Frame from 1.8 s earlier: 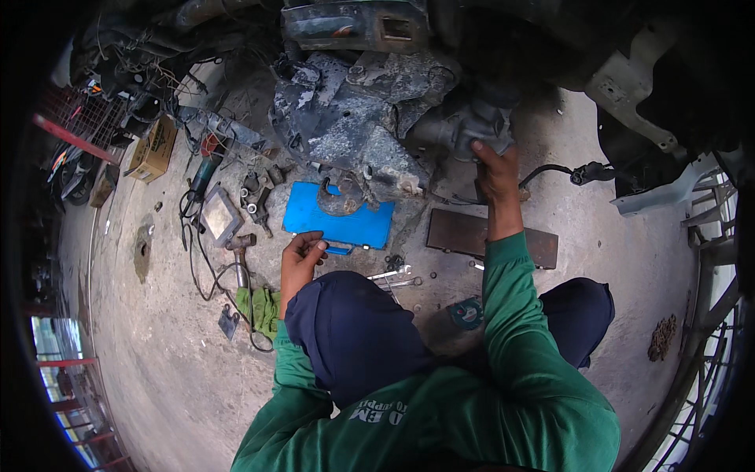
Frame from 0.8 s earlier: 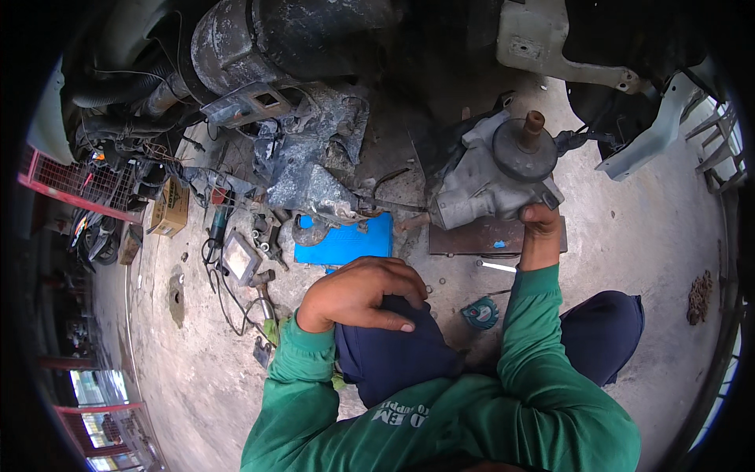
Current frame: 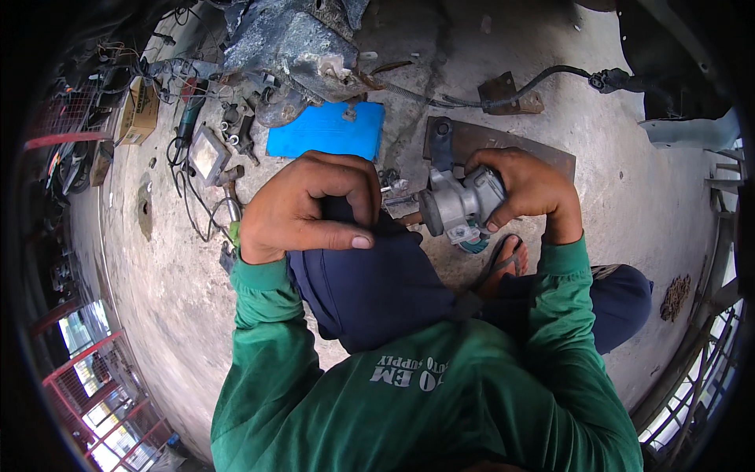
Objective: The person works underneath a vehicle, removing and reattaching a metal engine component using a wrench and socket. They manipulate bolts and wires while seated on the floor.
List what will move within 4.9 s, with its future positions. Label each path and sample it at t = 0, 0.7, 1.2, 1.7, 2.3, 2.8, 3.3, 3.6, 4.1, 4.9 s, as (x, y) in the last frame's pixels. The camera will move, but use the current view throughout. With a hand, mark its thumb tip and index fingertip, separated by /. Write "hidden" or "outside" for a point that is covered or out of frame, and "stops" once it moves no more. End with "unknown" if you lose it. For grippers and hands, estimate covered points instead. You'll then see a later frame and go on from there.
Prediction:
gray metal gearbox with black bracket: (460, 201) (471, 181) stops
left hand: (368, 255)/(358, 225) outside outside unknown
right hand: (498, 229)/(472, 174) (487, 196)/(481, 160) (462, 105)/(454, 86) outside outside outside outside outside outside (553, 307)/(555, 254)

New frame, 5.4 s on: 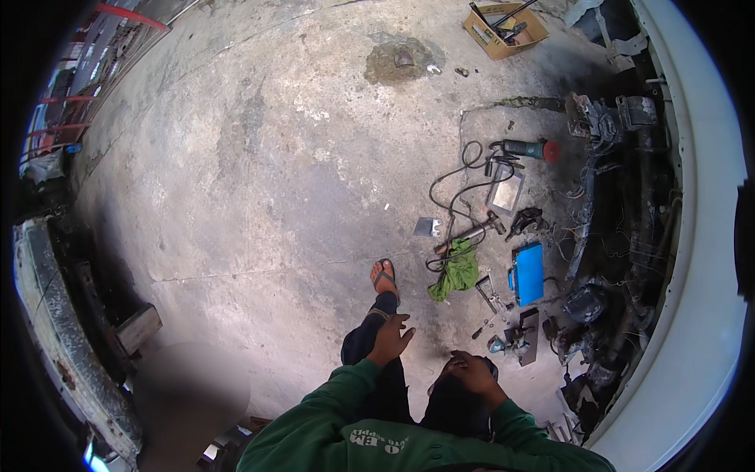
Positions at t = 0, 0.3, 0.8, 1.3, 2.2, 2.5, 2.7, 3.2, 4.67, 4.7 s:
small metal universal joint: hidden (506, 36) (506, 36) (508, 36) (495, 7) (471, 35) (468, 100) (462, 324) (510, 331) (510, 327)
left hand: (415, 330)/(408, 316) (371, 311)/(372, 291) (407, 90)/(400, 88) (429, 45)/(429, 49) (403, 22)/(405, 26) (475, 20)/(464, 43) (481, 96)/(479, 114) (445, 324)/(462, 321) (506, 338)/(511, 328) (507, 333)/(512, 322)
right hand: (450, 369)/(454, 354) (480, 278)/(499, 252) (444, 132)/(457, 129) (503, 33)/(512, 40) (510, 9)/(498, 12) (488, 30)/(474, 34) (452, 93)/(476, 113) (460, 337)/(485, 341) (513, 349)/(526, 347) (512, 344)/(526, 341)

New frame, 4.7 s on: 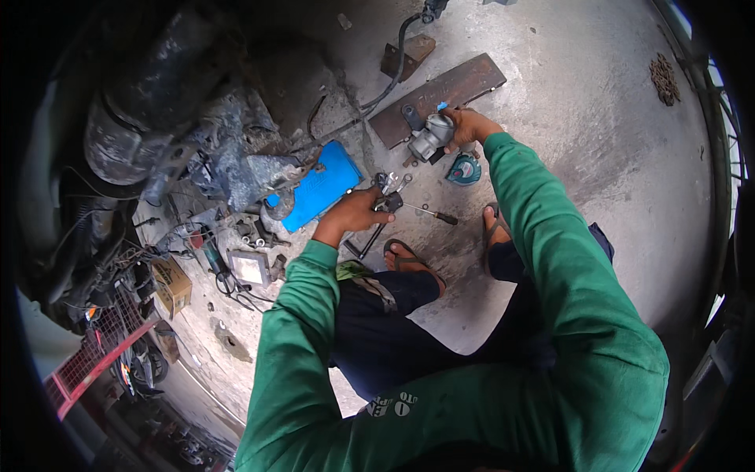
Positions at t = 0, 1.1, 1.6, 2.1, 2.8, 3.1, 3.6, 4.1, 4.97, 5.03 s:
gray metal gearbox with black bracket: (431, 135) (442, 103) (417, 109) (429, 99) (430, 98) (433, 99) (433, 98) (440, 99) (429, 104) (430, 102)
small metal universal joint: (389, 203) (375, 159) (376, 163) (355, 161) (348, 140) (347, 138) (349, 138) (354, 139) (368, 158) (368, 158)
left hand: (391, 219)/(380, 200) (372, 172)/(371, 145) (374, 177)/(371, 159) (364, 171)/(350, 157) (349, 121)/(348, 129) (346, 119)/(349, 126) (349, 119)/(347, 125) (345, 123)/(343, 125) (366, 164)/(357, 153) (366, 164)/(357, 154)
right hand: (448, 149)/(442, 109) (457, 109)/(446, 96) (429, 120)/(424, 99) (446, 107)/(443, 83) (448, 108)/(445, 85) (449, 110)/(447, 87) (448, 109)/(446, 88) (457, 109)/(448, 92) (451, 109)/(441, 94) (450, 107)/(439, 92)

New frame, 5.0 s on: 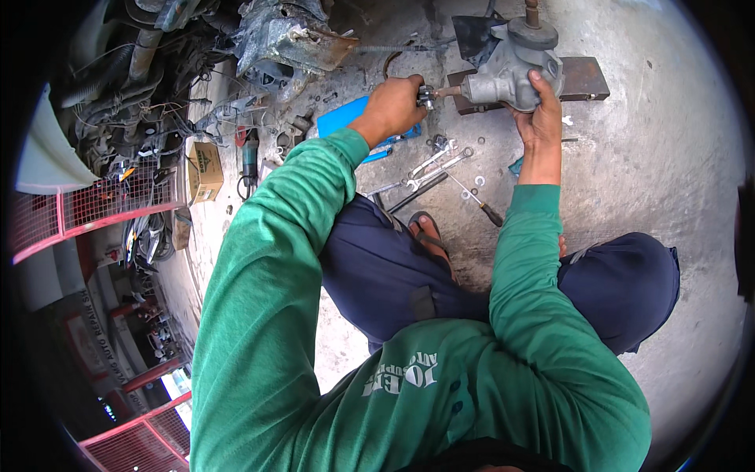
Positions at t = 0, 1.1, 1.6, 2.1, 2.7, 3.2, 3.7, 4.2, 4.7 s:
gray metal gearbox with black bracket: (513, 68) outside outside outside outside outside outside outside outside
small metal universal joint: (421, 96) (413, 36) outside (354, 15) (353, 45) (348, 43) (351, 41) (341, 36) (332, 36)
left hand: (420, 108)/(414, 94) (432, 79)/(422, 58) (441, 59)/(423, 24) (402, 95)/(390, 79) (351, 44)/(359, 53) (357, 42)/(357, 48) (354, 40)/(354, 49) (346, 31)/(347, 35) (335, 31)/(344, 32)
right hand: (532, 73)/(527, 61) outside outside outside outside outside outside outside outside

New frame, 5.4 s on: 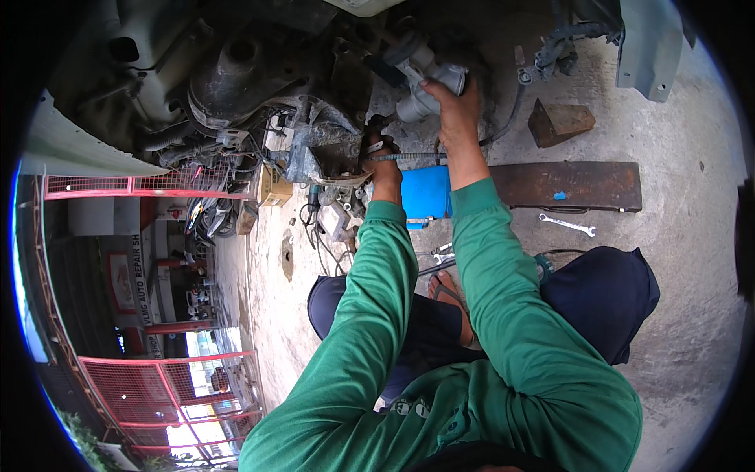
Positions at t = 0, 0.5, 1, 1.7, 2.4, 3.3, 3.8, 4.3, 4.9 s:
gray metal gearbox with black bracket: (426, 80) (423, 78) (424, 79) (419, 78) (421, 82) (409, 79) (408, 83) (415, 85) (431, 77)
left hand: (373, 123)/(381, 123) (378, 124)/(377, 121) (378, 122)/(379, 118) (374, 122)/(377, 120) (371, 122)/(374, 122) (376, 127)/(377, 131) (421, 137)/(415, 134) (388, 122)/(404, 104) (393, 111)/(404, 90)
right hand: (422, 81)/(447, 65) (419, 79)/(444, 63) (419, 79)/(445, 62) (417, 79)/(441, 61) (416, 81)/(443, 62) (404, 78)/(427, 56) (413, 73)/(428, 59) (424, 75)/(435, 60) (456, 73)/(447, 64)

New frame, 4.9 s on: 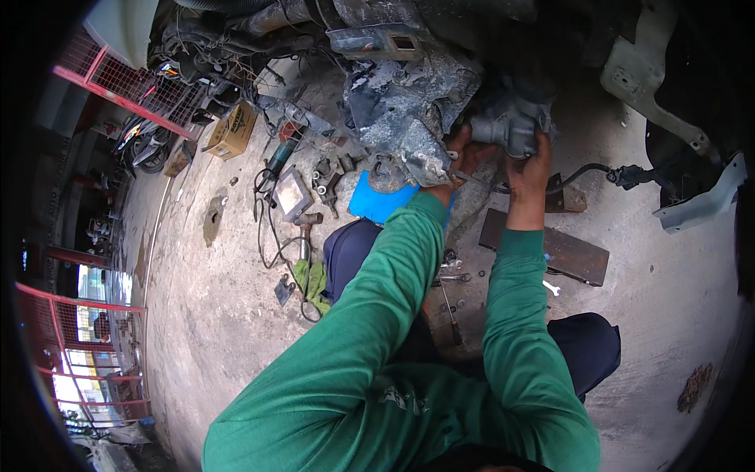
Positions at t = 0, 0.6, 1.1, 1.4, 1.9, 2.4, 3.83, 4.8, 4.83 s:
gray metal gearbox with black bracket: (514, 118) (539, 148) (595, 208) (598, 227) (625, 274) (591, 330) (389, 281) (373, 285) (373, 285)
small metal universal joint: hidden hidden (507, 147) (496, 149) (541, 161) (503, 266) (341, 255) (331, 264) (331, 264)
left hand: (465, 126)/(474, 111) (506, 139)/(516, 134) (493, 220)/(489, 213) (476, 284)/(478, 268) (460, 326)/(487, 290) (469, 366)/(499, 289) (378, 257)/(377, 264) (322, 161)/(326, 159) (316, 163)/(319, 161)
right hand: (539, 130)/(530, 115) (563, 169)/(556, 145) (616, 246)/(623, 206) (620, 263)/(623, 216) (604, 324)/(628, 238) (579, 341)/(588, 291) (440, 267)/(443, 270) (400, 289)/(410, 275) (395, 285)/(405, 270)

